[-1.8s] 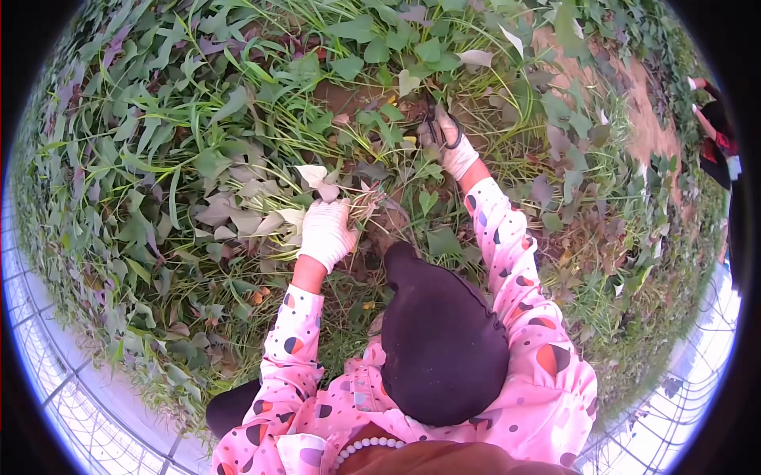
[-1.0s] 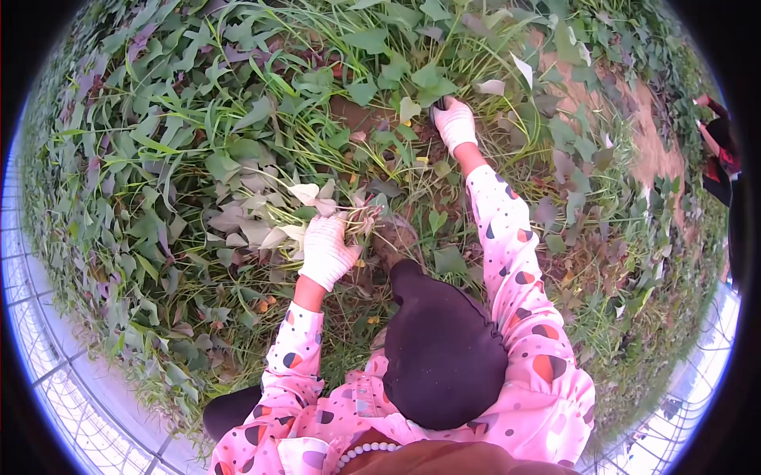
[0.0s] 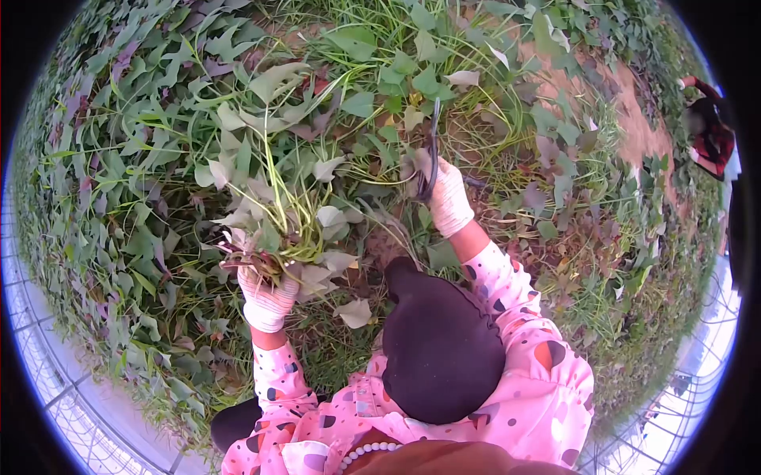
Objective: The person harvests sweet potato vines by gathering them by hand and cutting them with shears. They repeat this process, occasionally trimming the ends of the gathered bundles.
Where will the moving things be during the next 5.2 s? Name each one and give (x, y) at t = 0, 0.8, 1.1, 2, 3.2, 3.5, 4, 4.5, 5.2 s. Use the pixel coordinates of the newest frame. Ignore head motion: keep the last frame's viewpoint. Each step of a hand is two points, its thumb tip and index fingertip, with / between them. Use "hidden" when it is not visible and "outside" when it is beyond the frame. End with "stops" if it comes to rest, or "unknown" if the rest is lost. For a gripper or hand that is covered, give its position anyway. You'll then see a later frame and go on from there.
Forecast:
black shears: (432, 160) (446, 147) (453, 134) (449, 139) (470, 115) (591, 175) (703, 345) outside (131, 452)
large bundle of sweet potato vines: (279, 226) (286, 209) (290, 204) (295, 200) (296, 211) (281, 274) outside outside (200, 469)
left hand: (298, 260)/(272, 235) (311, 238)/(289, 216) (318, 236)/(295, 214) (331, 233)/(307, 211) (334, 248)/(315, 229) (270, 309)/(231, 287) outside outside outside/(163, 462)
right hand: (421, 151)/(411, 160) (444, 152)/(454, 161) (450, 129)/(464, 147) (449, 138)/(461, 147) (484, 128)/(487, 121) (564, 183)/(564, 177) (658, 374)/(682, 315) outside/(166, 466) (163, 470)/(135, 432)

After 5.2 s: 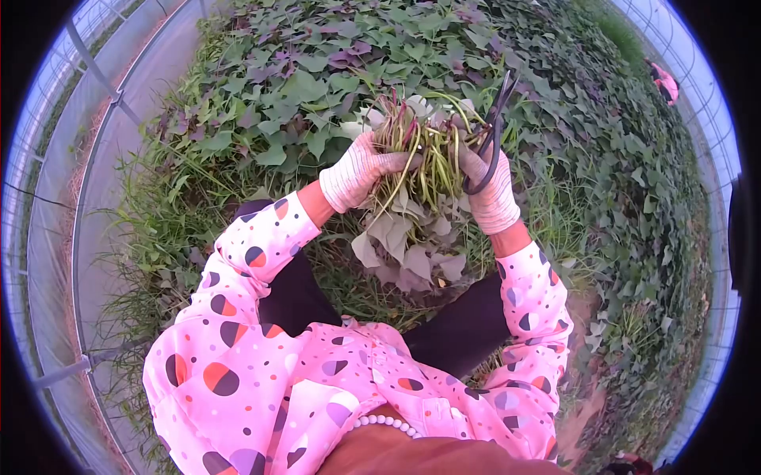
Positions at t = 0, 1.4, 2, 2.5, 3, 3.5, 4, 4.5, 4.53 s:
black shears: (492, 133) (472, 149) (491, 138) (471, 146) (490, 146) (466, 144) (480, 160) hidden hidden
large bundle of sweet potato vines: (416, 178) (411, 188) (417, 174) (425, 199) (422, 206) (432, 200) (465, 202) (599, 288) (604, 291)
left hand: (418, 162)/(425, 137) (422, 163)/(425, 148) (425, 162)/(425, 144) (440, 195)/(443, 179) (418, 180)/(433, 168) (450, 203)/(442, 174) (425, 185)/(433, 164) (454, 213)/(461, 194) (453, 212)/(459, 193)
right hand: (458, 147)/(454, 124) (430, 167)/(447, 139) (449, 153)/(461, 134) (438, 162)/(451, 151) (453, 158)/(460, 148) (440, 161)/(458, 156) (467, 205)/(485, 186) (658, 268)/(666, 274) (659, 272)/(666, 278)

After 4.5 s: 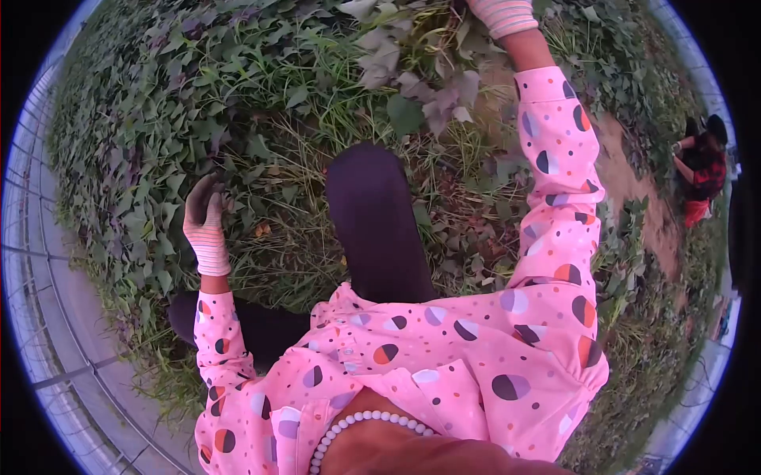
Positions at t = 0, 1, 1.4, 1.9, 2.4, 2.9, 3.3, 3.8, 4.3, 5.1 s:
black shears: hidden hidden hidden (308, 142) (237, 210) (266, 188) (236, 218) (273, 234) (263, 236) (269, 231)
left hand: (217, 196)/(210, 178) (318, 282)/(316, 268) (318, 302)/(314, 285) (190, 296)/(192, 289) (202, 273)/(196, 257) (192, 277)/(182, 274) (265, 270)/(263, 256) (225, 247)/(226, 240) (239, 250)/(238, 246) (230, 260)/(226, 258)
right hand: outside (451, 153)/(455, 134) (442, 133)/(440, 123) (301, 151)/(301, 141) (233, 213)/(236, 211) (251, 184)/(253, 185) (232, 224)/(228, 221) (276, 239)/(277, 238) (258, 235)/(269, 245) (260, 235)/(272, 240)

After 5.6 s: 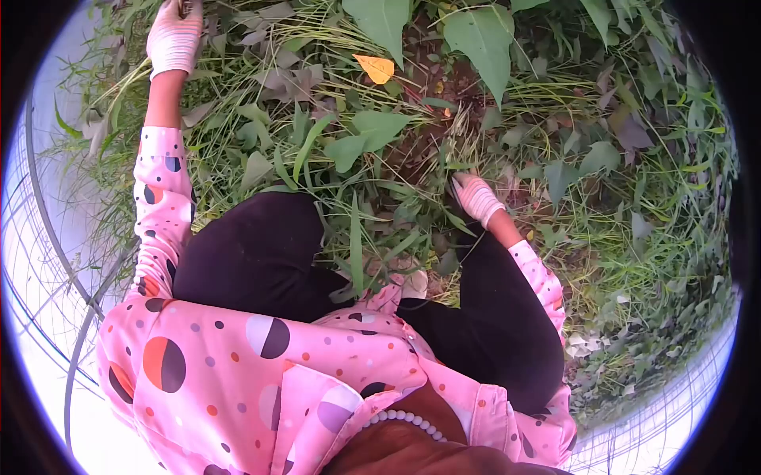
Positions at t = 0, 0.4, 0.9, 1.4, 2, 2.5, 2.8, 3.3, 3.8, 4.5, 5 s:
black shears: (453, 188) (454, 157) (462, 164) (462, 163) (466, 162) (464, 162) (467, 171) (464, 163) (525, 6) (500, 46) (474, 88)
small bunch of sweet potato shoots: hidden hidden hidden hidden hidden hidden hidden hidden (371, 16) (373, 65) outside
left hand: outside (393, 88)/(402, 78) (403, 107)/(396, 99) (405, 115)/(407, 107) (411, 94)/(421, 94) (415, 98)/(417, 100) (402, 100)/(399, 93) (132, 17)/(117, 19) (343, 25)/(352, 14) (360, 108)/(377, 118) outside
right hand: (447, 179)/(454, 182) (447, 148)/(444, 178) (455, 150)/(440, 162) (463, 144)/(442, 154) (469, 144)/(445, 153) (463, 148)/(450, 156) (459, 159)/(452, 169) (455, 162)/(456, 168) outside/(528, 4) (522, 123)/(522, 110) (474, 110)/(475, 78)

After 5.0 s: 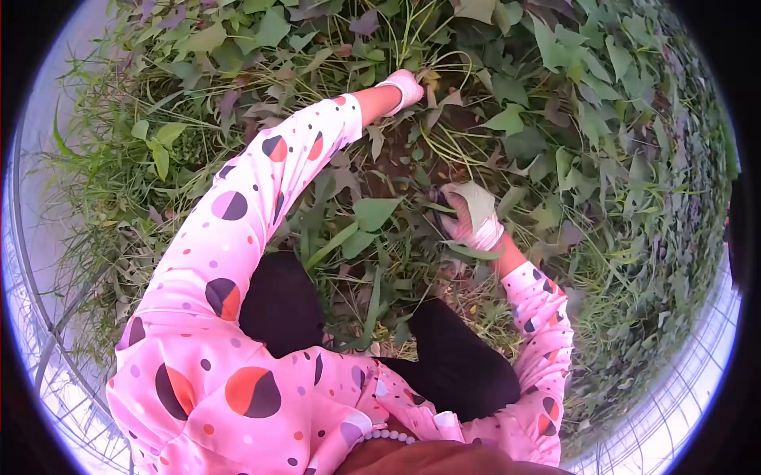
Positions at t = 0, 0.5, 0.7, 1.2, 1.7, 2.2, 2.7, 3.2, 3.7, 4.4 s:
black shears: (438, 199) (472, 148) (464, 124) (441, 160) (409, 182) (351, 166) (392, 135) (385, 128) (384, 131) (393, 129)
small bunch of sweet potato shoots: (414, 65) (402, 82) (402, 82) (397, 115) (117, 80) (320, 37) (314, 54) (313, 76) (337, 65) (314, 50)
left hand: (419, 93)/(412, 93) (426, 112)/(413, 107) (429, 114)/(419, 104) (404, 140)/(402, 134) (134, 80)/(124, 69) (331, 62)/(328, 48) (319, 72)/(314, 71) (316, 98)/(318, 85) (318, 97)/(318, 86) (308, 68)/(308, 59)
right hand: (435, 218)/(440, 191) (458, 136)/(451, 148) (451, 112)/(445, 130) (435, 149)/(428, 153) (400, 192)/(394, 194) (354, 172)/(368, 172) (378, 122)/(382, 146) (370, 119)/(377, 143) (369, 121)/(374, 147) (376, 118)/(382, 138)

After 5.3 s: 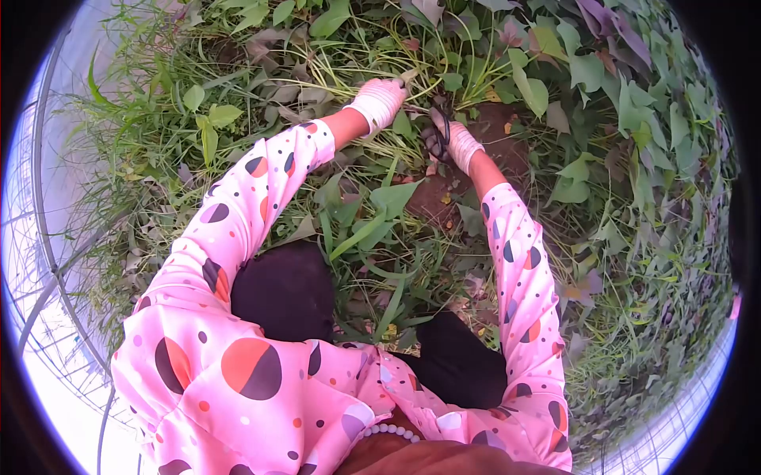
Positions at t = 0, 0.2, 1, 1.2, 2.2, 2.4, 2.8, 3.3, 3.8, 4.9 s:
black shears: (442, 126) (443, 132) (433, 199) (431, 199) (440, 206) (441, 220) (516, 195) (536, 197) (520, 201) (511, 199)
small bunch of sweet potato shoots: (407, 78) (404, 74) (93, 68) (353, 55) (371, 58) (200, 14) (424, 119) (471, 171) (462, 179) (470, 185)
left hand: (384, 109)/(402, 90) (388, 102)/(399, 87) (129, 57)/(119, 50) (336, 68)/(340, 56) (355, 70)/(353, 56) (243, 16)/(238, 18) (434, 148)/(439, 118) (474, 166)/(484, 161) (459, 195)/(467, 181) (448, 222)/(471, 185)
right hand: (431, 107)/(427, 134) (428, 123)/(433, 145) (428, 199)/(441, 197) (425, 200)/(441, 199) (439, 209)/(451, 208) (444, 230)/(455, 225) (481, 207)/(482, 196) (505, 199)/(506, 188) (487, 208)/(491, 194) (481, 204)/(480, 197)

